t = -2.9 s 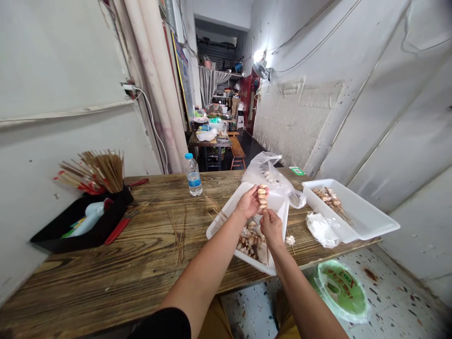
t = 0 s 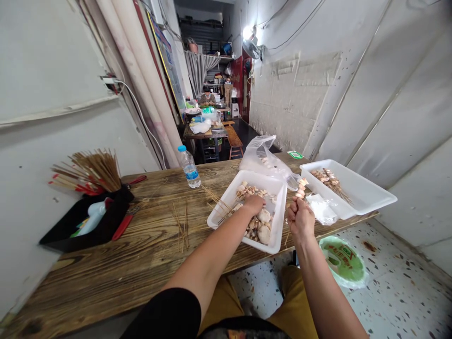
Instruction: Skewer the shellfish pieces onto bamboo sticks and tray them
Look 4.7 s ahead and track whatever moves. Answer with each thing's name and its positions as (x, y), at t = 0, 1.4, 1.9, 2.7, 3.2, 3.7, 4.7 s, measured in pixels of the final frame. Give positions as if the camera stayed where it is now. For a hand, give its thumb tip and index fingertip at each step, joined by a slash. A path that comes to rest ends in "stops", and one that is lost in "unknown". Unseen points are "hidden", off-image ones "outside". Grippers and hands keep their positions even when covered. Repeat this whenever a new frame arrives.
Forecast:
bamboo skewer with shellfish pieces: (301, 192) (272, 194) (262, 193) stops
small shellfish piece: hidden (265, 183) (256, 178) (257, 178) (256, 179) hidden hidden
left hand: (267, 202)/(264, 204) (266, 181)/(265, 179) (256, 175)/(256, 174) (257, 175)/(255, 176) (256, 177)/(256, 177) (256, 179)/(257, 179) (256, 182)/(259, 183)
right hand: (297, 194)/(294, 199) (271, 202)/(267, 207) (265, 203)/(260, 207) (265, 202)/(260, 208) stops

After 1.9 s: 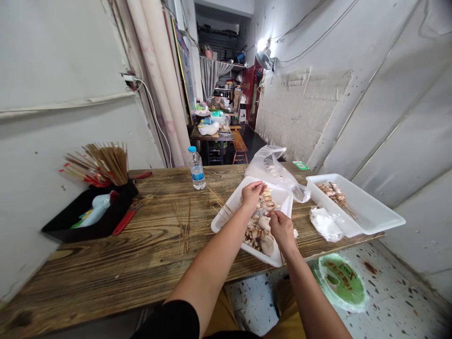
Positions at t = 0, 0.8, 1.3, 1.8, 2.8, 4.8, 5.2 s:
bamboo skewer with shellfish pieces: (268, 202) (268, 202) (267, 202) (267, 203) (269, 203) hidden (334, 189)
left hand: (264, 183)/(264, 182) (265, 183)/(263, 184) (263, 185)/(264, 185) (263, 187)/(264, 187) (263, 190)/(266, 191) (273, 202)/(275, 200) (274, 207)/(277, 206)

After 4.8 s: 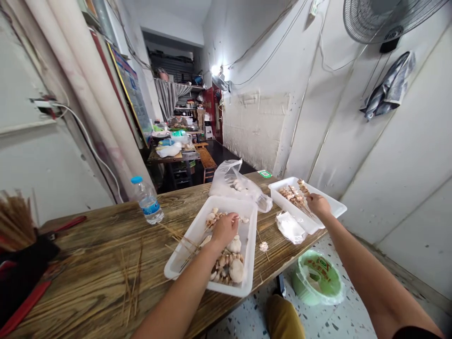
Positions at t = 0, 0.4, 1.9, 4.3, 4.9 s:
left hand: (237, 220)/(240, 216) (239, 224)/(243, 222) (215, 210)/(220, 202) (216, 199)/(221, 202) (215, 200)/(217, 201)

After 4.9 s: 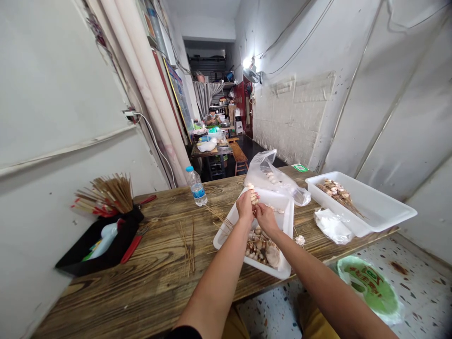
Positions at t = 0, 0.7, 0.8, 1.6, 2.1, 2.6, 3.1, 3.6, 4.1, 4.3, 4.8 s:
bamboo skewer with shellfish pieces: (254, 198) (251, 198) (251, 198) (268, 188) (296, 200) (293, 202) (288, 197) (279, 215) stops
left hand: (252, 189)/(254, 191) (246, 184)/(249, 188) (244, 184)/(248, 187) (250, 194)/(253, 193) (269, 218)/(272, 217) (271, 209)/(270, 211) (270, 198)/(270, 197) stops
right hand: (257, 207)/(252, 211) (254, 208)/(253, 214) (254, 208)/(253, 215) (267, 198)/(268, 199) (293, 209)/(297, 210) (291, 210)/(293, 211) (288, 208)/(286, 212) (286, 224)/(281, 231) (283, 223)/(278, 230) stops

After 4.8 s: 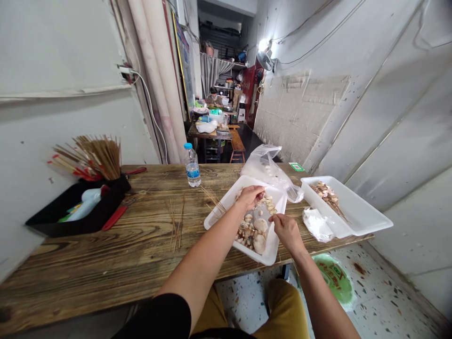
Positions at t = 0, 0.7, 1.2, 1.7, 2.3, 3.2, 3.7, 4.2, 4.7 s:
bamboo skewer with shellfish pieces: (270, 206) (268, 205) (267, 202) (259, 198) (259, 200) (287, 200) (284, 203) (283, 205) (277, 208)
left hand: (267, 188)/(264, 188) (268, 191)/(262, 192) (257, 182)/(264, 186) (256, 179)/(261, 185) (258, 182)/(260, 188) (262, 214)/(262, 213) (262, 214)/(263, 216) (264, 223)/(262, 221) (270, 194)/(269, 197)
right hand: (275, 216)/(268, 222) (272, 216)/(265, 221) (272, 212)/(265, 216) (261, 211)/(256, 217) (261, 212)/(256, 218) (287, 214)/(280, 217) (285, 218)/(278, 221) (284, 220)/(278, 225) (280, 223)/(274, 227)

